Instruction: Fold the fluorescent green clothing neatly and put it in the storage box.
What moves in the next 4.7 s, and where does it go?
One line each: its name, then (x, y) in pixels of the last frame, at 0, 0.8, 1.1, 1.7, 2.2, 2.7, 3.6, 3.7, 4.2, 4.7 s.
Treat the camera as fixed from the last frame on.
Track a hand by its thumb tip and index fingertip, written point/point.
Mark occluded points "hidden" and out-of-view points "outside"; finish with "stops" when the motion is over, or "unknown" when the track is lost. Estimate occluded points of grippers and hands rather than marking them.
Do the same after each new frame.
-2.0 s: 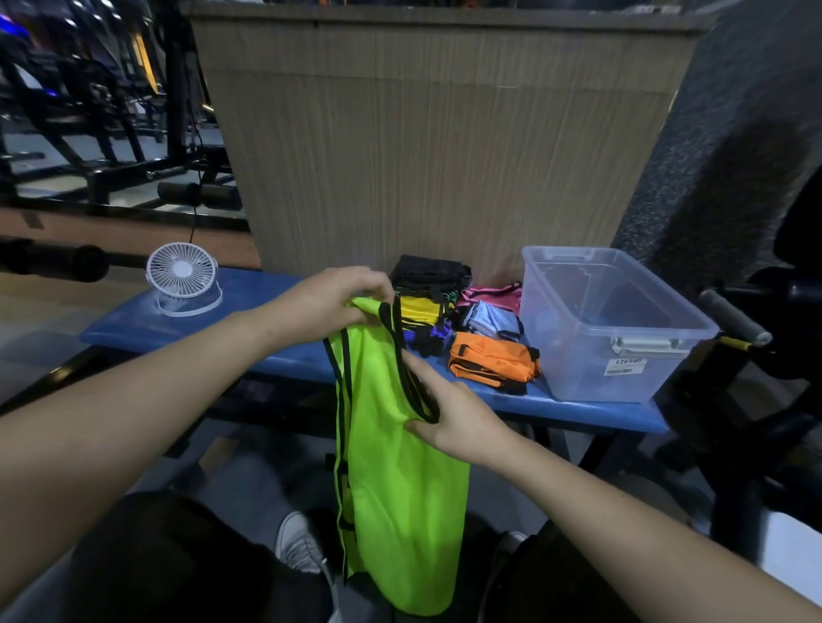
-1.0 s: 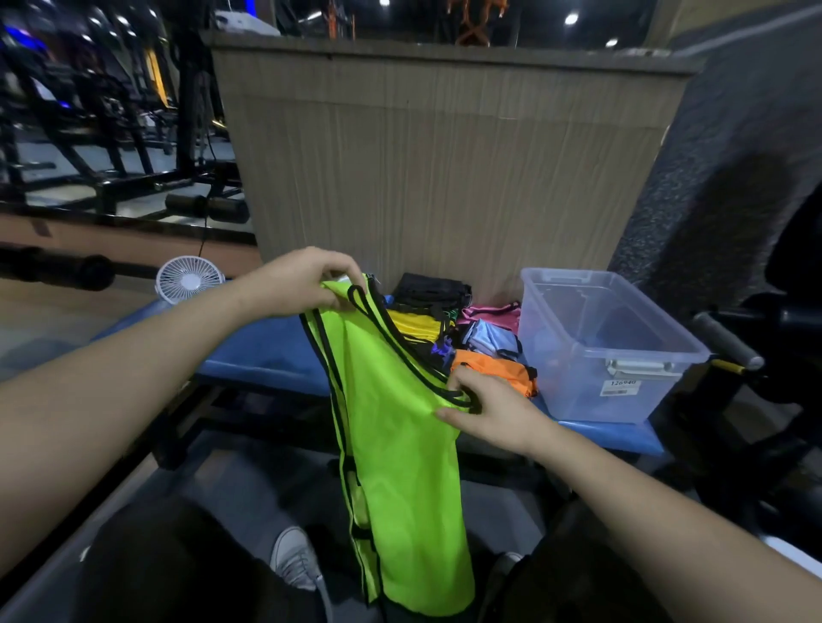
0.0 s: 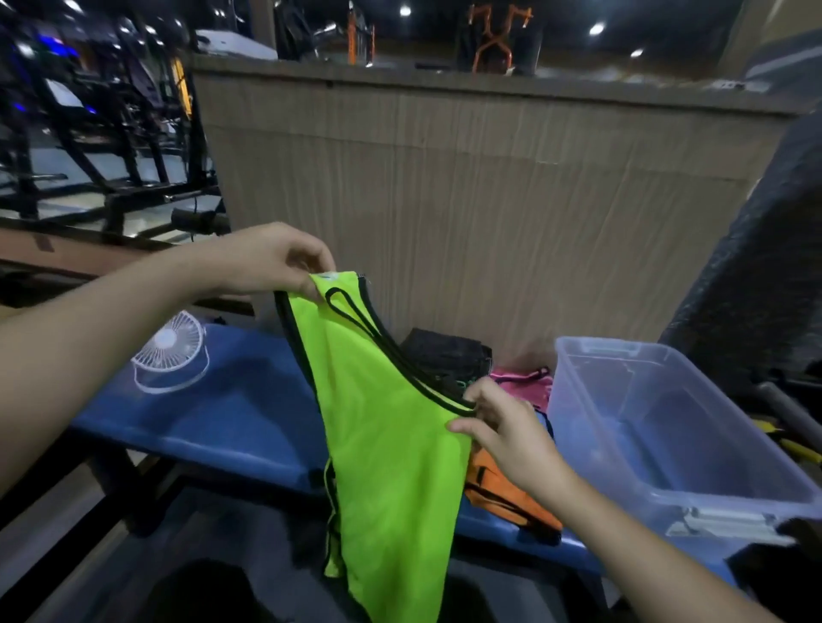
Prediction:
fluorescent green vest: (389, 456) (373, 388) (404, 342) (415, 379) (394, 439) (401, 444) (404, 459) (404, 460) (408, 437) (411, 404)
left hand: (323, 303)/(332, 289) (344, 160)/(352, 157) (384, 158)/(382, 153) (397, 224)/(399, 221) (379, 354)/(382, 351) (373, 533)/(377, 516) (403, 388)/(400, 363) (400, 394)/(395, 369) (393, 383)/(386, 361) (387, 334)/(392, 316)
right hand: (447, 424)/(469, 409) (465, 338)/(475, 341) (464, 289)/(466, 285) (467, 316)/(466, 311) (465, 388)/(454, 379) (464, 446)/(455, 439) (454, 397)/(455, 374) (454, 399)/(457, 379) (465, 379)/(469, 374) (475, 341)/(481, 341)

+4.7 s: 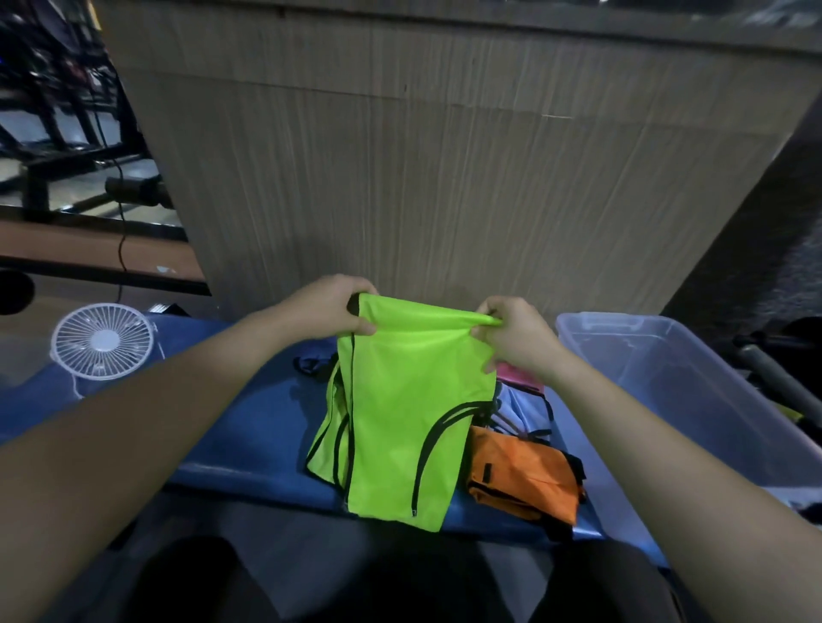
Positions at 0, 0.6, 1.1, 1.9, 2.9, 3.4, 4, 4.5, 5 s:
fluorescent green vest: (408, 409) (410, 359) (407, 394) (410, 407) (337, 438) (249, 432) (283, 406) (279, 423) (271, 439)
left hand: (376, 330)/(380, 308) (394, 284)/(392, 272) (374, 363)/(378, 352) (386, 371)/(383, 342) (336, 404)/(339, 387) (228, 401)/(235, 376) (244, 405)/(250, 376) (242, 415)/(242, 410) (248, 448)/(239, 420)
right hand: (477, 331)/(484, 332) (468, 309)/(466, 303) (470, 380)/(461, 368) (453, 393)/(458, 359) (340, 377)/(338, 350) (278, 426)/(271, 394) (308, 390)/(302, 372) (323, 406)/(294, 387) (294, 479)/(281, 433)

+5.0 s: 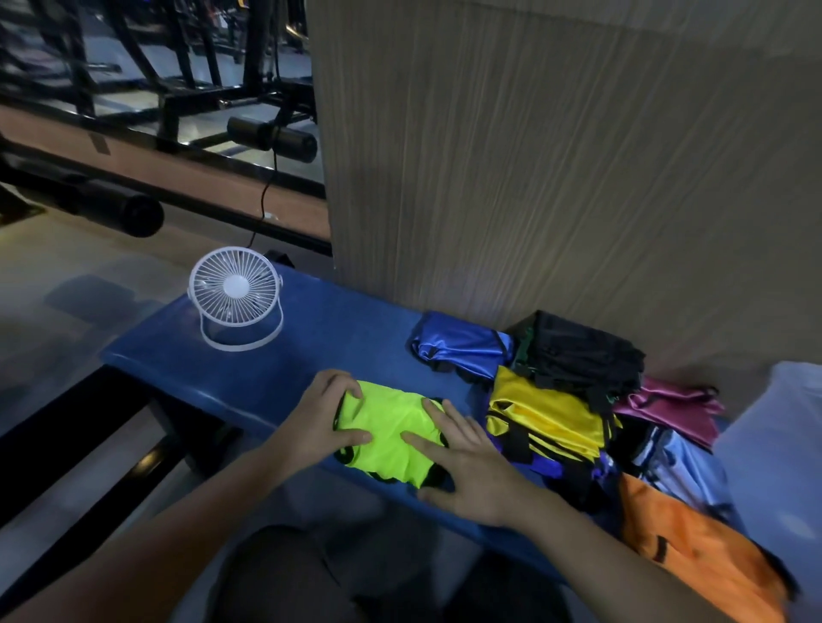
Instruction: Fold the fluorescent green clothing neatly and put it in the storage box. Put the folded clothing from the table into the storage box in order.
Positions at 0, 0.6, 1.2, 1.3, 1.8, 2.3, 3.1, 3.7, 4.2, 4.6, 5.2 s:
fluorescent green vest: (389, 432) (407, 418) (393, 437) (389, 438) (451, 402) outside outside outside stops
orange vest: (700, 550) (700, 550) (700, 550) (700, 550) (700, 550) (700, 550) (700, 550) (700, 550) (673, 545) (666, 564) (698, 547)
left hand: (370, 440)/(360, 403) (406, 423)/(394, 403) (392, 427)/(369, 393) (390, 429)/(367, 391) (462, 397)/(441, 329) outside outside (669, 519)/(697, 517) (680, 532)/(641, 479) (659, 558)/(661, 508) (729, 540)/(767, 514)
right hand: (416, 489)/(403, 430) (407, 451)/(404, 429) (409, 479)/(422, 399) (411, 487)/(419, 405) (494, 472)/(497, 388) outside outside (799, 572)/(800, 523) (695, 595)/(695, 543) outside/(694, 564) outside/(760, 586)

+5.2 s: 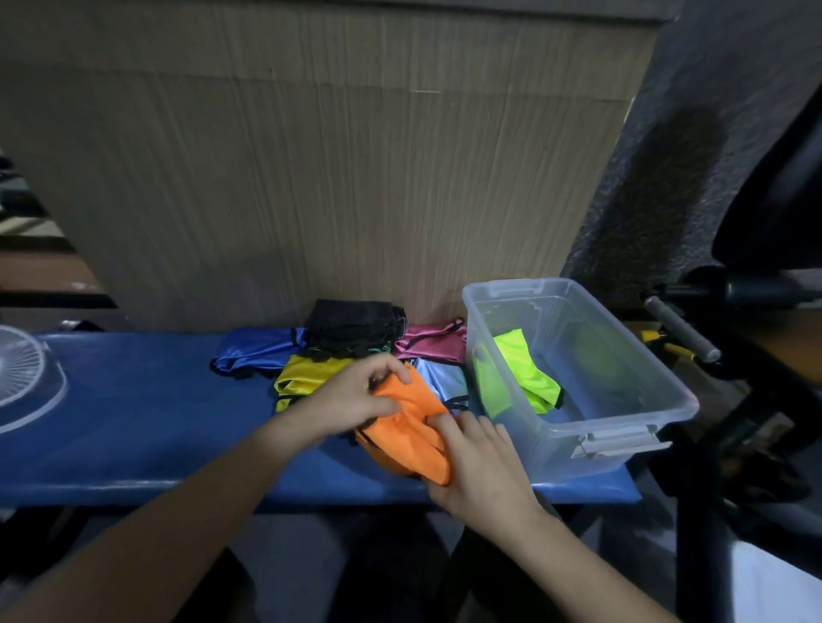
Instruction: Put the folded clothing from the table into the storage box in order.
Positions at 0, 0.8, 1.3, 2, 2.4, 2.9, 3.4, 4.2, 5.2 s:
orange vest: (406, 426) (539, 320) (529, 353) (533, 363) stops
light blue vest: (443, 382) (443, 382) (443, 382) (416, 386) (426, 388) (428, 423) (419, 437) (503, 321) (553, 411)
left hand: (398, 410)/(409, 383) (534, 302)/(555, 286) (504, 309)/(512, 298) (361, 394)/(365, 379) (421, 370)/(422, 355) (413, 411)/(430, 392) (418, 423)/(420, 420) (514, 310)/(517, 295) (501, 318)/(509, 310)
right hand: (432, 486)/(433, 433) (556, 351)/(570, 317) (518, 346)/(542, 318) (394, 411)/(415, 370) (413, 412)/(436, 363) (418, 453)/(441, 417) (415, 459)/(431, 417) (495, 360)/(522, 287) (497, 349)/(518, 312)

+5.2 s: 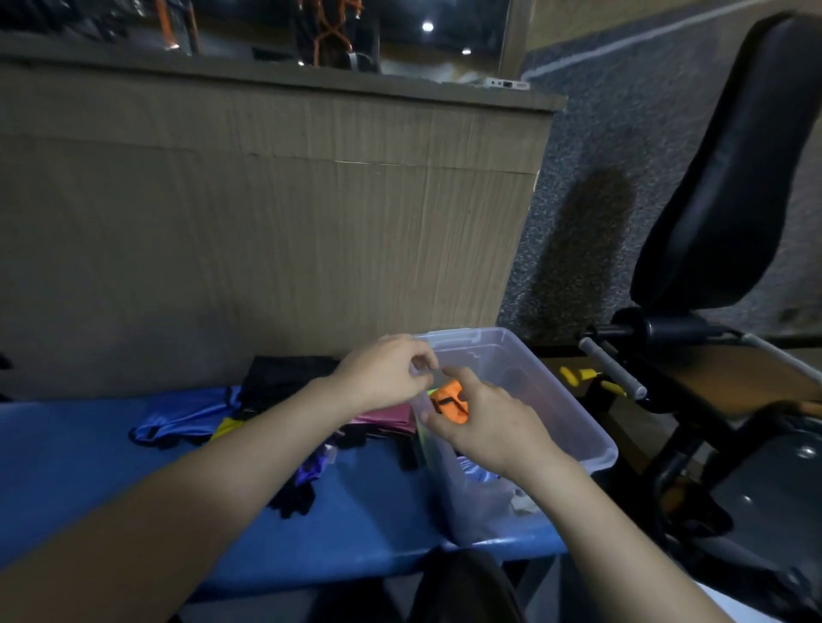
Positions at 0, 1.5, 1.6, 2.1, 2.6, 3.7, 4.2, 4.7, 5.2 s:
yellow and purple vest stack: (295, 473) (267, 473) (267, 474) (268, 480) (260, 507) (383, 397) (491, 385) (493, 397) (490, 422)
left hand: (428, 375)/(436, 367) (231, 466)/(230, 452) (231, 466)/(225, 454) (238, 485)/(213, 435) (233, 478)/(224, 441) (375, 370)/(385, 324) (503, 360)/(512, 320) (515, 367)/(520, 336) (473, 379)/(486, 361)
right hand: (421, 410)/(444, 369) (268, 488)/(288, 440) (267, 487)/(288, 443) (277, 481)/(294, 436) (270, 519)/(281, 469) (394, 448)/(421, 389) (522, 426)/(555, 379) (538, 417)/(556, 380) (487, 417)/(498, 378)

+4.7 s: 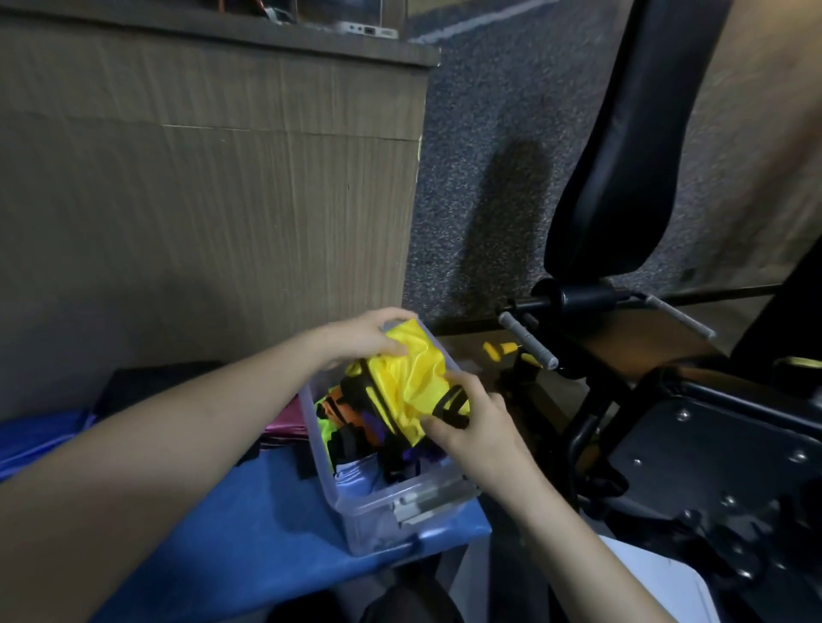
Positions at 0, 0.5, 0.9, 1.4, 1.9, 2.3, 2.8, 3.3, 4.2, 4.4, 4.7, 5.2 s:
yellow and purple vest stack: (401, 388) (392, 417) (395, 423) stops
royal blue vest: (39, 439) (39, 439) (39, 439) (39, 439) (36, 447) outside outside outside (319, 359) (358, 374) (354, 435) (346, 444)
left hand: (409, 357)/(417, 322) (362, 376)/(377, 355) (151, 397)/(165, 386) outside outside outside outside outside (341, 332)/(345, 317) (383, 348)/(384, 331) (363, 376)/(363, 348) (197, 372)/(204, 360)
right hand: (423, 414)/(446, 370) (360, 424)/(376, 377) (180, 454)/(201, 405) (14, 496)/(37, 453) (28, 478)/(68, 444) outside/(28, 536) outside/(12, 502) outside/(7, 525) (335, 424)/(371, 347) (358, 426)/(402, 364) (349, 437)/(395, 391) (169, 447)/(225, 389)

